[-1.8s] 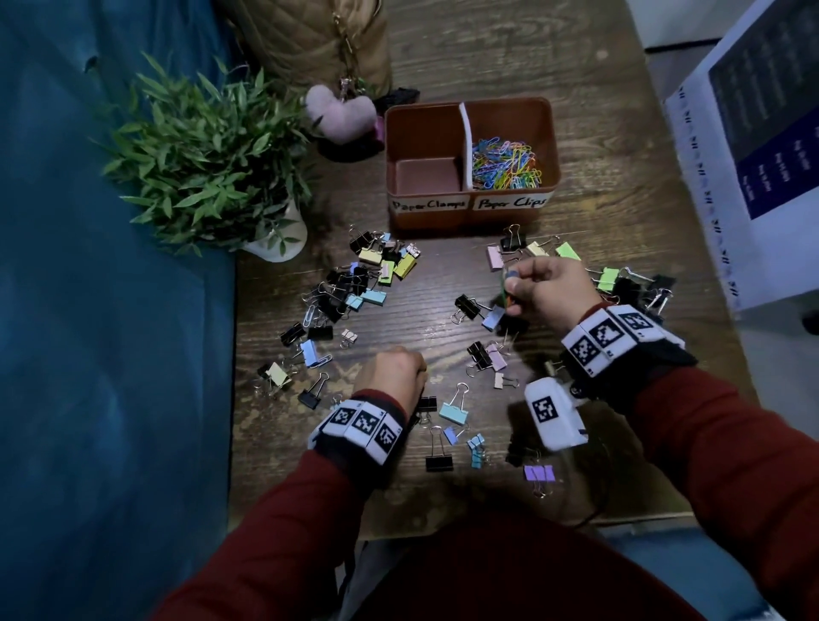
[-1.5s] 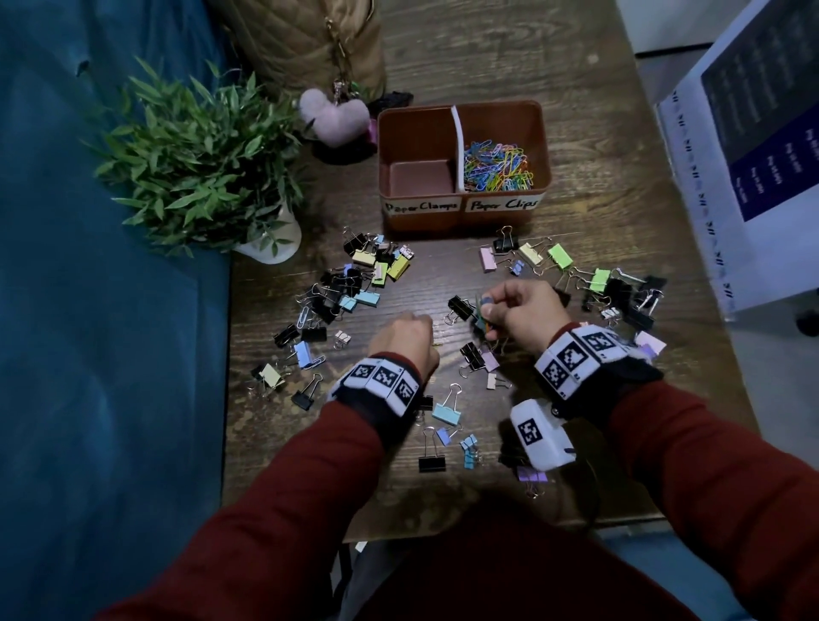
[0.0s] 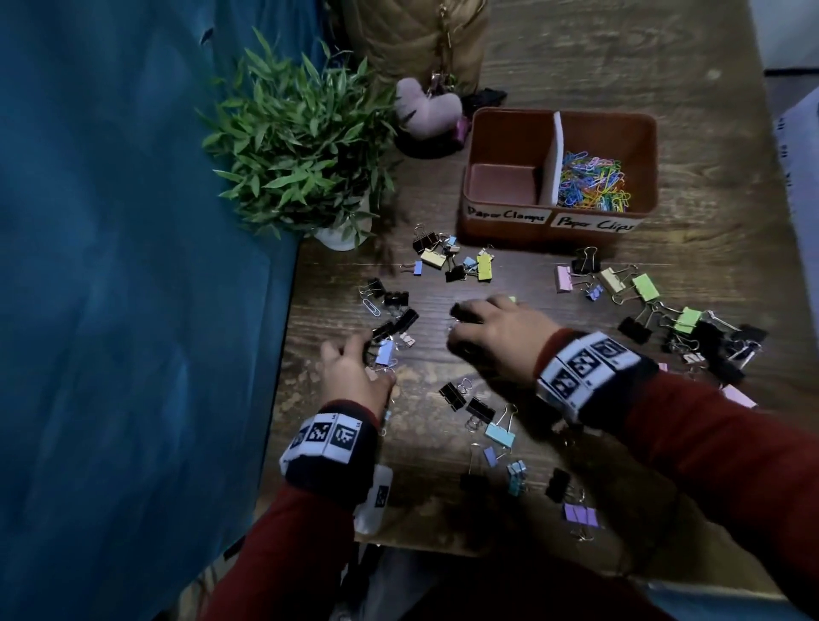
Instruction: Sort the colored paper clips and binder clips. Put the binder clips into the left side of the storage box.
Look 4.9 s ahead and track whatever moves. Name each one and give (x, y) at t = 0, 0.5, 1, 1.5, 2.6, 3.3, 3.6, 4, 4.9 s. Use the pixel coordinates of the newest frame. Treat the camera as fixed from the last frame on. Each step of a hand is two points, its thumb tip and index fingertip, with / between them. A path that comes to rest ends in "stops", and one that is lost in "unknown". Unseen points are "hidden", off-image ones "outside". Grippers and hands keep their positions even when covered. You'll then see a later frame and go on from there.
pale yellow binder clip: hidden (362, 367) (349, 371) (336, 376) stops
left hand: (391, 375)/(370, 336) (383, 360)/(380, 339) (341, 341)/(343, 328) (380, 431)/(388, 417) (400, 381)/(390, 366) (413, 384)/(415, 372) (438, 365)/(444, 340) (451, 366)/(489, 319) (588, 252)/(597, 249)
right hand: (475, 360)/(447, 332) (460, 373)/(413, 342) (443, 428)/(398, 401) (443, 381)/(429, 353) (454, 394)/(454, 386) (453, 386)/(452, 385) (479, 362)/(476, 315) (551, 369)/(532, 322) (651, 174)/(653, 135)

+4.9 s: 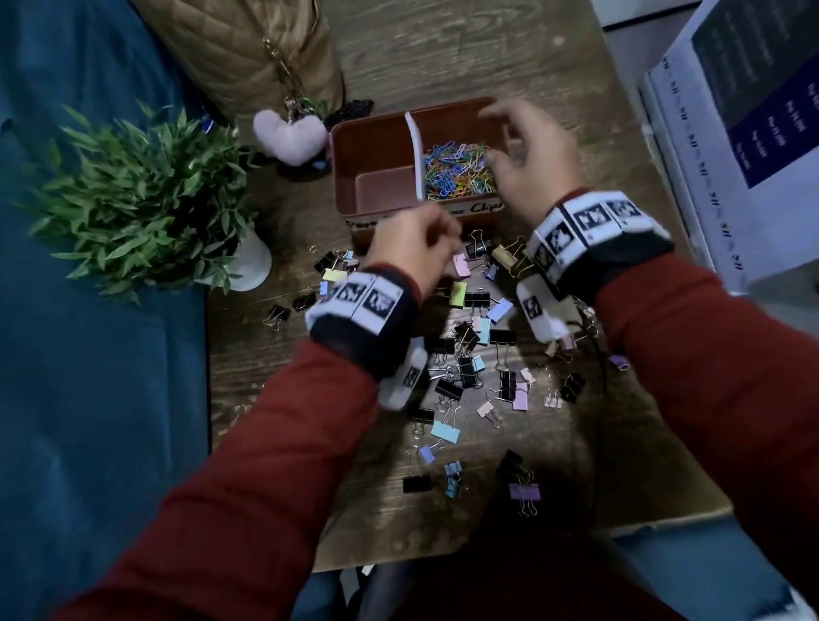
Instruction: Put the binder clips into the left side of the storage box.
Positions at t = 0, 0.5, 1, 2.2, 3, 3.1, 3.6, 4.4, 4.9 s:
purple binder clip: (525, 492) (525, 492) (525, 492) (525, 492) (525, 492) (525, 492) (518, 485) (472, 410) (469, 427)
turquoise binder clip: (444, 431) (444, 431) (444, 431) (444, 431) (444, 431) (444, 431) (444, 431) (444, 410) hidden
left hand: (455, 241)/(461, 237) (400, 363)/(403, 368) (397, 366)/(392, 352) (292, 341)/(292, 333) (328, 413)/(321, 388) (340, 404)/(336, 387) (445, 501)/(415, 395) (475, 435)/(422, 332) (409, 386)/(420, 349)
right hand: (489, 156)/(480, 120) (529, 329)/(516, 320) (535, 349)/(523, 342) (575, 326)/(564, 316) (402, 325)/(341, 302) (415, 334)/(365, 319) (516, 534)/(489, 427) (494, 399)/(474, 327) (484, 387)/(450, 348)

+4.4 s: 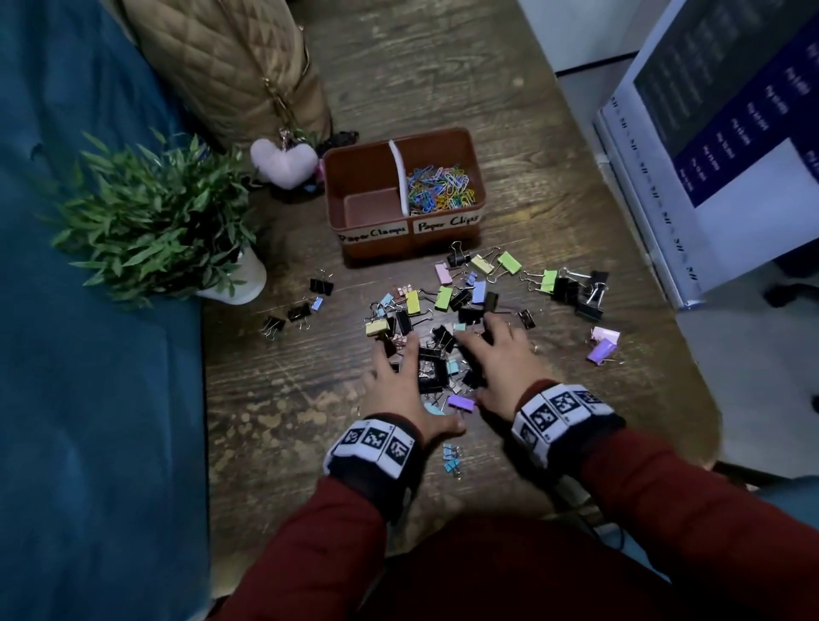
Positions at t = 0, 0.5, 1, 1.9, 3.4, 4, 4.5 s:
pale yellow binder clip: (265, 418) (265, 418) (265, 418) (265, 418) (387, 420) (389, 425) (391, 429)
bunch of binder clips: hidden (442, 363) (462, 320) hidden hidden hidden hidden
bunch of binder clips: hidden hidden hidden hidden (493, 344) (381, 168) (373, 200)
left hand: (464, 426)/(411, 334) (401, 385)/(410, 351) (355, 258)/(364, 242) (355, 212)/(370, 200) (414, 423)/(367, 357) (407, 388)/(400, 363) (393, 368)/(384, 357)
right hand: (480, 393)/(458, 327) (470, 381)/(437, 348) (470, 337)/(454, 324) (495, 226)/(490, 189) (502, 359)/(482, 326) (367, 191)/(363, 150) (480, 399)/(449, 311)

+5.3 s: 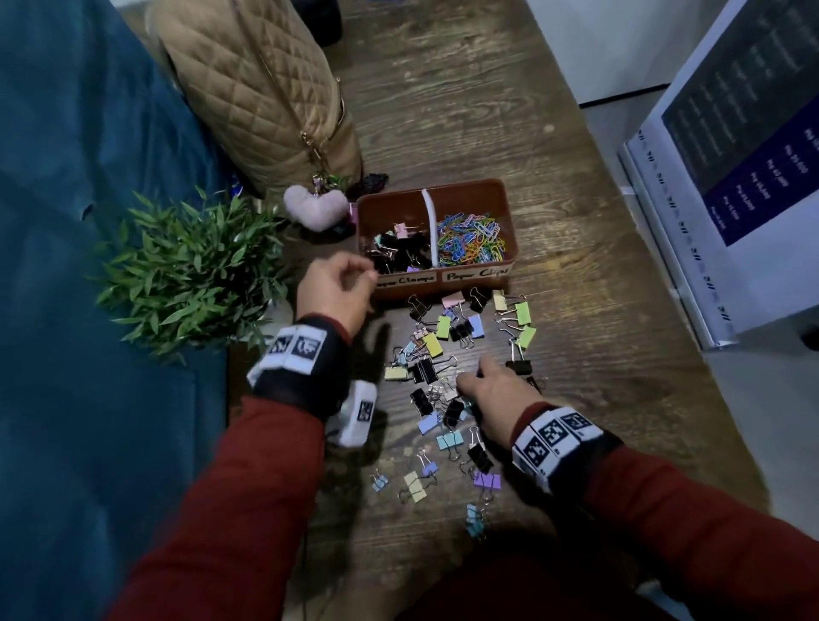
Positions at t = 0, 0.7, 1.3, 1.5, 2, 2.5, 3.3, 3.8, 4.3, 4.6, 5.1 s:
bunch of binder clips: hidden hidden hidden hidden hidden (445, 417) (442, 404) (401, 350) (401, 211) (409, 243) hidden
left hand: (375, 268)/(376, 264) (370, 343)/(353, 323) (364, 360)/(361, 362) (373, 336)/(371, 337) (414, 228)/(410, 201) (464, 484)/(451, 384) (441, 421)/(447, 387) (405, 367)/(415, 346) (396, 222)/(407, 196) (393, 278)/(395, 225) (471, 496)/(426, 426)
right hand: (488, 417)/(459, 387) (443, 288)/(439, 269) (516, 406)/(518, 337) (492, 380)/(518, 305) (498, 402)/(484, 320) (510, 400)/(466, 355) (466, 409)/(462, 400) (417, 238)/(417, 231) (501, 294)/(486, 267) (568, 449)/(545, 375) (476, 411)/(471, 375)

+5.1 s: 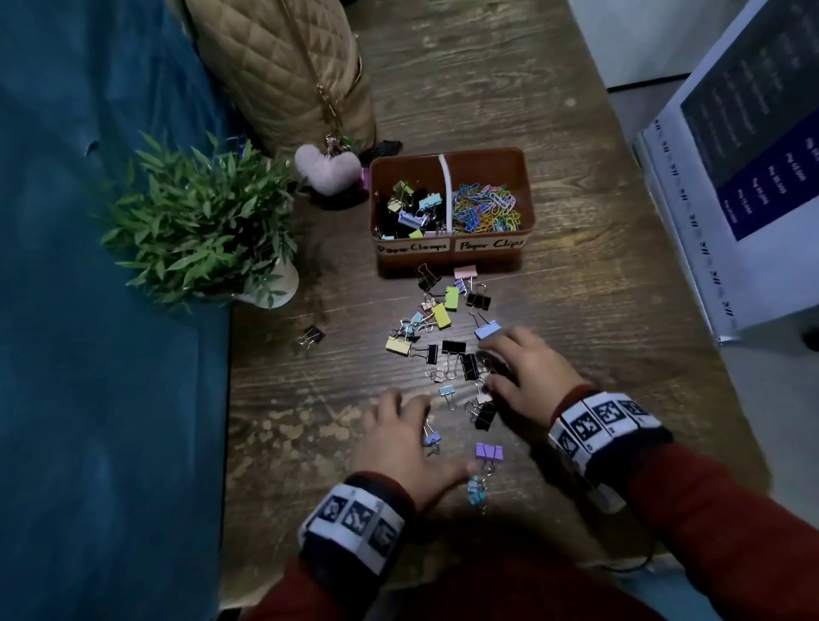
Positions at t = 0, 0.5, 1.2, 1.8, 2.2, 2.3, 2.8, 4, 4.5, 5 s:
purple binder clip: (489, 451) (471, 432) (456, 423) (452, 421) (452, 421) (452, 421) (452, 421) (452, 421) (452, 421) (459, 423)
yellow binder clip: (442, 315) (442, 315) (442, 315) (442, 315) (442, 315) (442, 315) (442, 315) (425, 370) (436, 399) (449, 403)
small teal binder clips: (476, 490) (462, 465) (445, 435) (435, 454) stops
green binder clip: (452, 298) (452, 298) (452, 298) (452, 298) (452, 298) (452, 298) hidden (470, 355) (469, 361) hidden
bunch of binder clips: hidden hidden hidden hidden hidden hidden hidden hidden (479, 357) (462, 384)
left hand: (475, 461)/(431, 393) (468, 472)/(425, 395) (465, 442)/(439, 396) (429, 406)/(434, 413) (402, 315)/(406, 319) (399, 254)/(402, 259) (357, 271)/(348, 253) (424, 375)/(403, 341) (460, 458)/(408, 369) (449, 429)/(440, 391)
right hand: (483, 381)/(479, 345) (481, 449)/(451, 348) (478, 420)/(448, 403) (433, 308)/(431, 293) (429, 231)/(439, 206) (465, 278)/(466, 263) (447, 330)/(417, 277) (477, 357)/(454, 316) (460, 394)/(468, 315) (466, 411)/(450, 374)

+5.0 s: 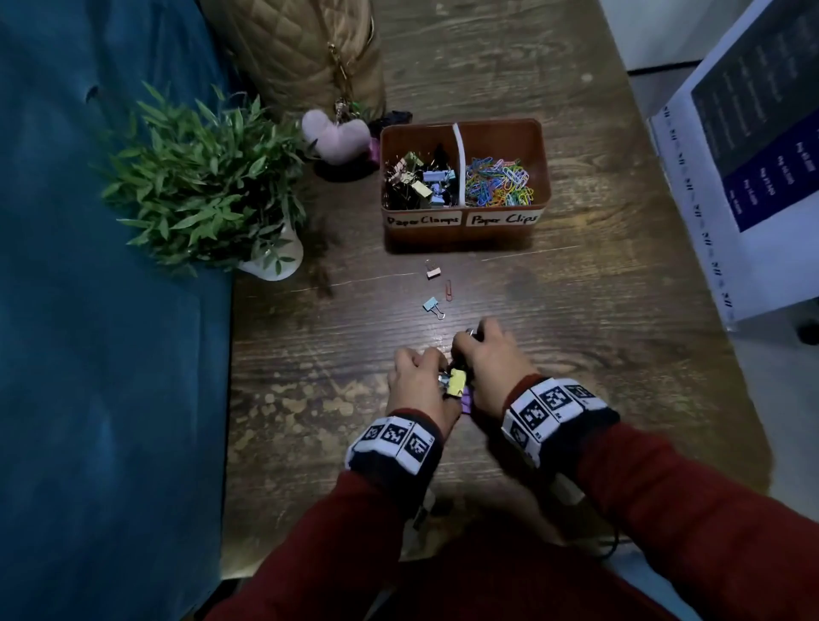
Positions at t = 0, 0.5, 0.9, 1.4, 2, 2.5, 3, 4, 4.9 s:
yellow binder clip: (456, 382) (447, 334) (412, 117) (409, 159) stops
small teal binder clips: (444, 429) (444, 429) (444, 429) (444, 429) (444, 429) (444, 429) (451, 425) hidden (448, 399)
bunch of binder clips: (468, 362) (475, 330) (464, 127) hidden hidden hidden hidden hidden hidden
left hand: (455, 407)/(446, 369) (439, 353)/(446, 327) (432, 142)/(414, 132) (400, 313)/(409, 308) (438, 398)/(423, 357) (437, 368)/(438, 316) (463, 428)/(450, 372) (448, 410)/(453, 402) (426, 402)/(427, 381)
right hand: (472, 390)/(457, 353) (467, 348)/(457, 332) (445, 159)/(446, 138) (435, 242)/(409, 234) (508, 310)/(495, 298) (452, 443)/(439, 365) (461, 407)/(449, 378) (460, 241)/(458, 229) (457, 416)/(447, 379)

